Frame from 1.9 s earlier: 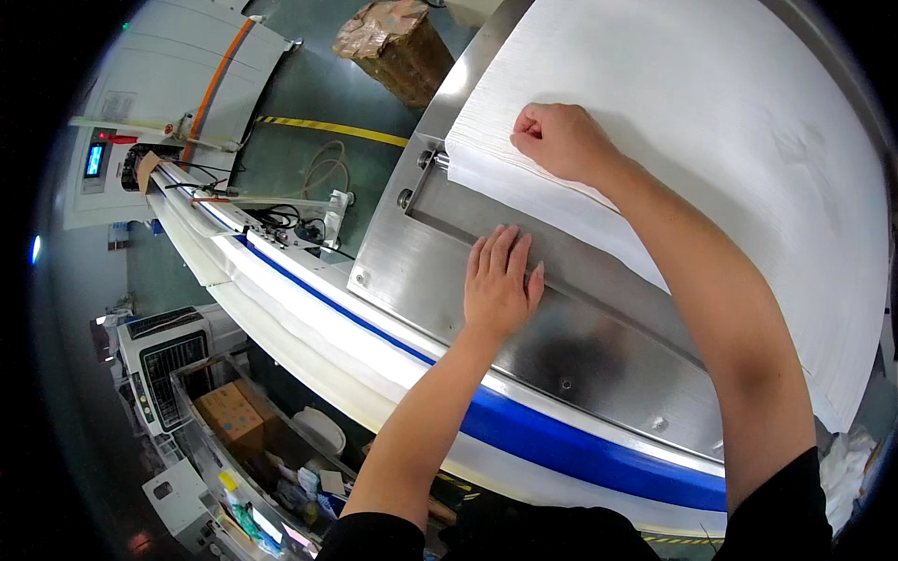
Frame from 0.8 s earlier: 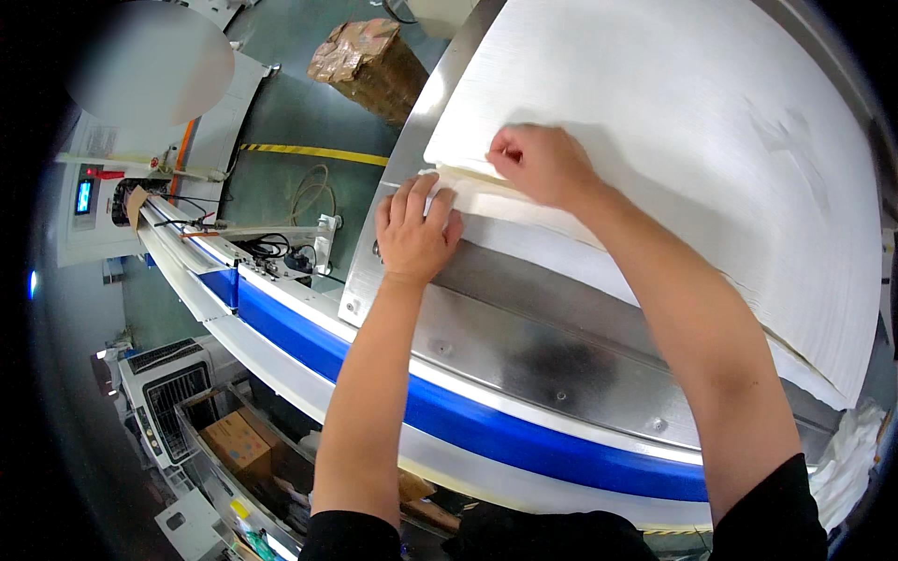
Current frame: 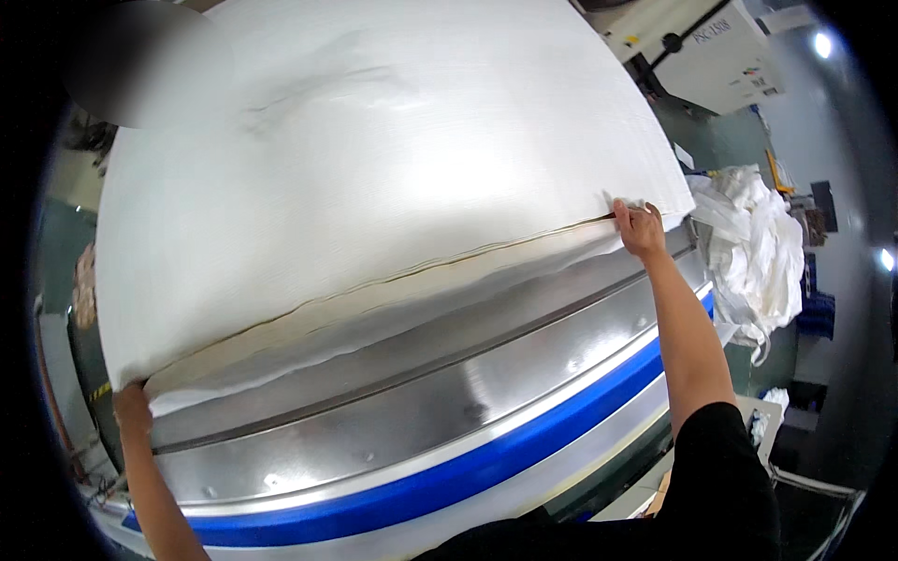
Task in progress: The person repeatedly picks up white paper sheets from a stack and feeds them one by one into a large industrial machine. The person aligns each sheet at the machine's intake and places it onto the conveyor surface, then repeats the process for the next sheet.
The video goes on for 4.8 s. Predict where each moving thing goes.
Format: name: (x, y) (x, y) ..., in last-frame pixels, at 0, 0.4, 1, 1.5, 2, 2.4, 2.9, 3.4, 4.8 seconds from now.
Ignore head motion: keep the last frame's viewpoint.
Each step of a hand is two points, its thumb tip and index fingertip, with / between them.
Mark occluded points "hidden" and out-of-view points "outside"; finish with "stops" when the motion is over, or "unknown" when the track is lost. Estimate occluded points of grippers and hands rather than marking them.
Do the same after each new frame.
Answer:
bundle of folded white paper: (400, 297) (444, 317) (407, 309) (470, 462) (452, 477) (471, 462) (457, 456) (314, 520) (314, 520)
left hand: (136, 398)/(140, 388) (129, 402)/(129, 400) (100, 432)/(101, 417) (209, 556)/(209, 549) (204, 526)/(198, 525) (204, 510)/(190, 498) (218, 495)/(210, 487) (206, 440)/(188, 431) (145, 387)/(124, 370)
right hand: (619, 204)/(621, 222) (678, 222)/(675, 217) (734, 220)/(727, 205) (724, 327)/(718, 324) (717, 329)/(718, 330) (699, 353)/(698, 340) (662, 362)/(663, 342) (576, 344)/(579, 340) (137, 340)/(142, 334)

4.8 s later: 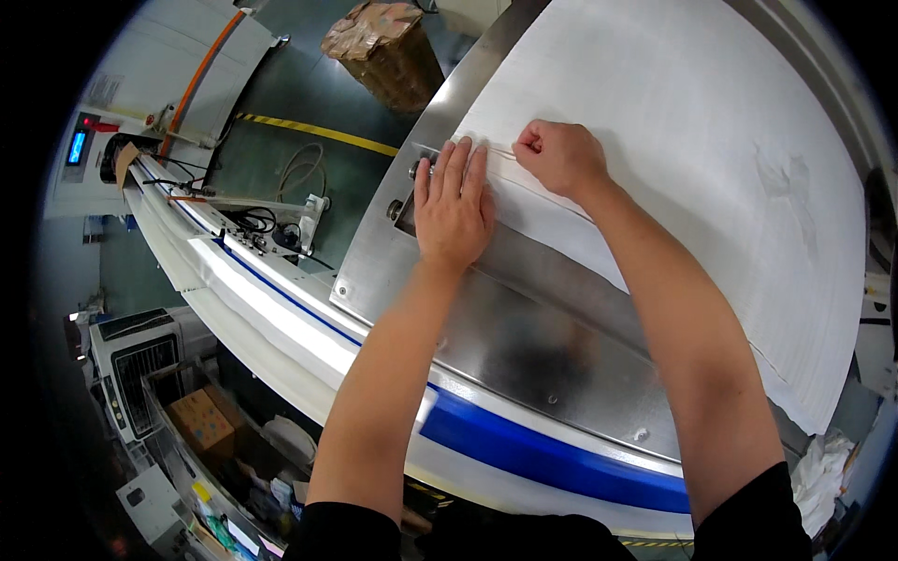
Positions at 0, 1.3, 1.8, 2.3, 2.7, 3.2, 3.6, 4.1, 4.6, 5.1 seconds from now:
bundle of folded white paper: (596, 236) (627, 310) (622, 346) (636, 335) (574, 438) (554, 470) (550, 461) (607, 466) (538, 435) (538, 435)
left hand: (482, 187)/(481, 148) (410, 174)/(418, 167) (355, 163)/(360, 161) (359, 155)/(381, 144) (292, 337)/(308, 323) (329, 370)/(323, 359) (321, 321)/(322, 300) (380, 341)/(379, 321) (441, 369)/(436, 348) (625, 460)/(630, 449)
right hand: (523, 147)/(527, 147) (801, 401)/(791, 408) (802, 435)/(802, 430) (822, 455)/(824, 447) (778, 510)/(777, 503) (751, 522)/(750, 524) (747, 525)/(747, 522) (736, 516)/(742, 505) (739, 489)/(741, 485) (679, 464)/(677, 455)

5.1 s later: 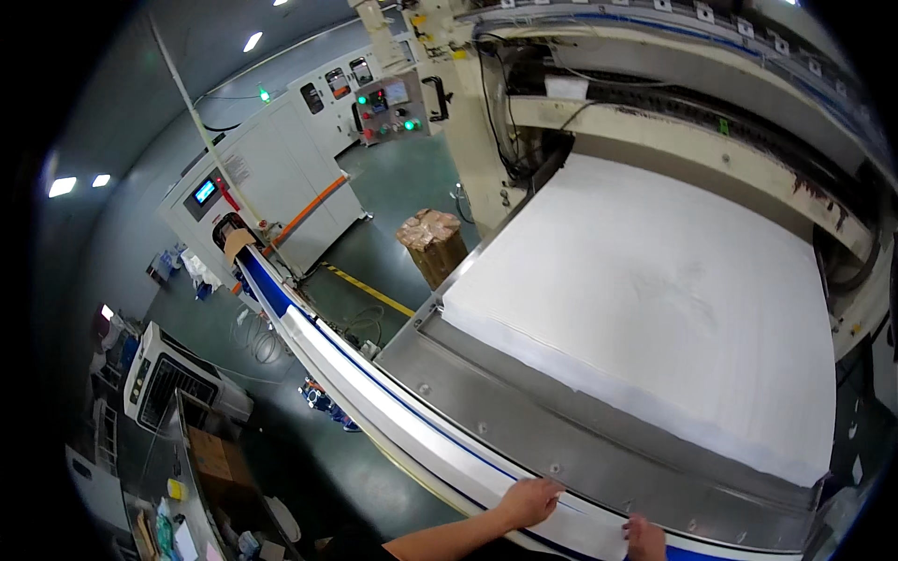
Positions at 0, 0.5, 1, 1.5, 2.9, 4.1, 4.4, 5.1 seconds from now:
left hand: (554, 498)/(559, 491) (561, 515)/(560, 511) (557, 513)/(560, 512) (511, 423)/(512, 423) (439, 123)/(435, 110) (449, 148)/(441, 133) (485, 349)/(487, 334) (485, 381)/(482, 365)
right hand: (632, 531)/(631, 527) (550, 519)/(551, 502) (540, 534)/(549, 496) (556, 501)/(553, 503) (542, 479)/(548, 482) (533, 480)/(543, 478) (535, 400)/(540, 397) (481, 308)/(486, 311)

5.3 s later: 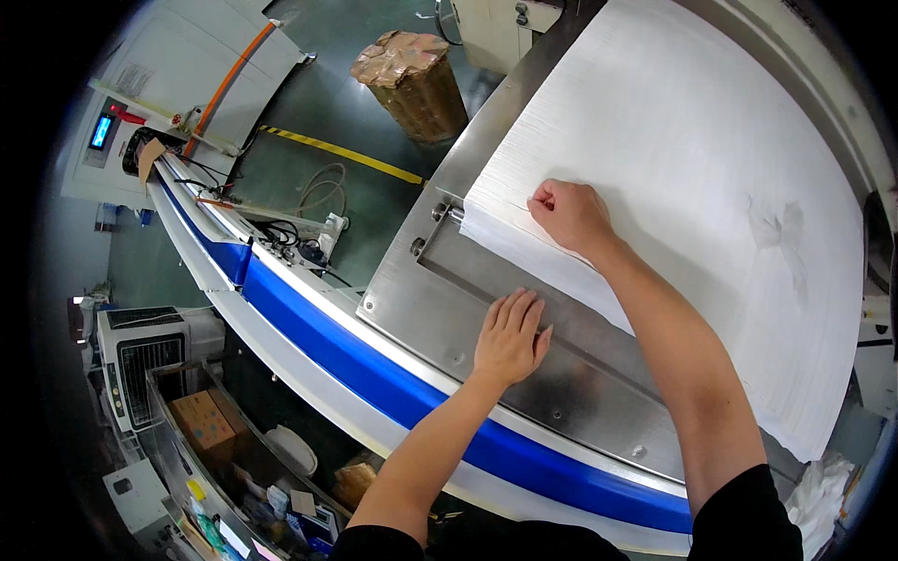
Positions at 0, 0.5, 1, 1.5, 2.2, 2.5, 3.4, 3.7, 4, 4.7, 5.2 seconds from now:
bundle of folded white paper: hidden (588, 276) (627, 326) (658, 358) (651, 383) (674, 388) (570, 500) (565, 495) (585, 487) (485, 446) (485, 446)
left hand: (545, 330)/(540, 302) (498, 235)/(506, 202) (456, 250)/(474, 224) (429, 214)/(433, 207) (385, 204)/(392, 200) (396, 197)/(407, 187) (343, 369)/(337, 362) (338, 332)/(336, 312) (394, 337)/(390, 318) (533, 306)/(529, 283) (548, 317)/(542, 293)
right hand: (539, 202)/(543, 206) (539, 201)/(545, 205) (634, 310)/(643, 307) (791, 424)/(782, 433) (798, 468)/(799, 461) (816, 482)/(818, 471) (750, 548)/(749, 551) (738, 551)/(741, 547) (720, 539)/(723, 528) (713, 442)/(714, 437) (543, 212)/(543, 210)

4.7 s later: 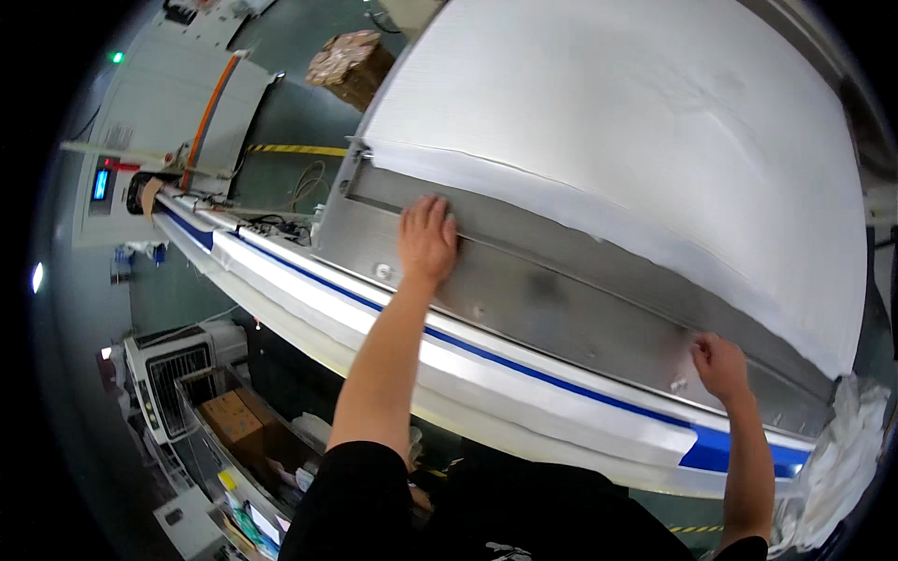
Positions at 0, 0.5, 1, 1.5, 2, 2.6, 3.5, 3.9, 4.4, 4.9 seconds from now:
bundle of folded white paper: hidden hidden hidden (535, 191) (532, 197) (563, 225) (653, 309) (638, 303) (623, 350) (571, 437)
left hand: (450, 221)/(441, 202) (461, 227)/(450, 206) (431, 198)/(415, 170) (400, 162)/(394, 136) (402, 164)/(397, 141) (371, 187)/(378, 163) (330, 163)/(328, 165) (329, 165)/(336, 161) (281, 215)/(298, 210) (308, 320)/(305, 319)
right hand: (698, 349)/(700, 345) (428, 135)/(433, 134) (432, 125)/(439, 123) (431, 123)/(440, 121) (430, 125)/(439, 123) (558, 200)/(570, 201) (827, 379)/(828, 376) (834, 391)/(836, 377) (837, 456)/(841, 438) (789, 489)/(788, 492)

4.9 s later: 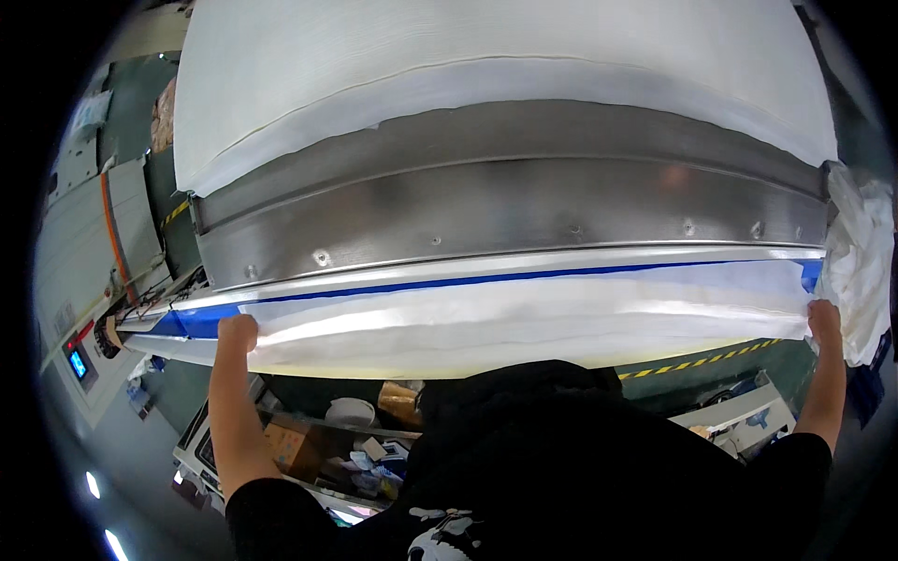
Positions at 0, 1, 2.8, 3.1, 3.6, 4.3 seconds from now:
bundle of folded white paper: (533, 316) (490, 295) (490, 295) (490, 295) (490, 295) hidden
bundle of folded white paper: hidden hidden (271, 136) (274, 136) (275, 139) (445, 106)
left hand: (247, 337)/(247, 337) (249, 284)/(244, 271) (216, 176)/(194, 162) (218, 181)/(200, 167) (217, 186)/(204, 179) (211, 203)/(212, 183)
right hand: (813, 309)/(813, 312) (764, 309)/(765, 297) (212, 136)/(219, 130) (213, 135)/(220, 128) (212, 136)/(220, 130) (656, 76)/(667, 98)

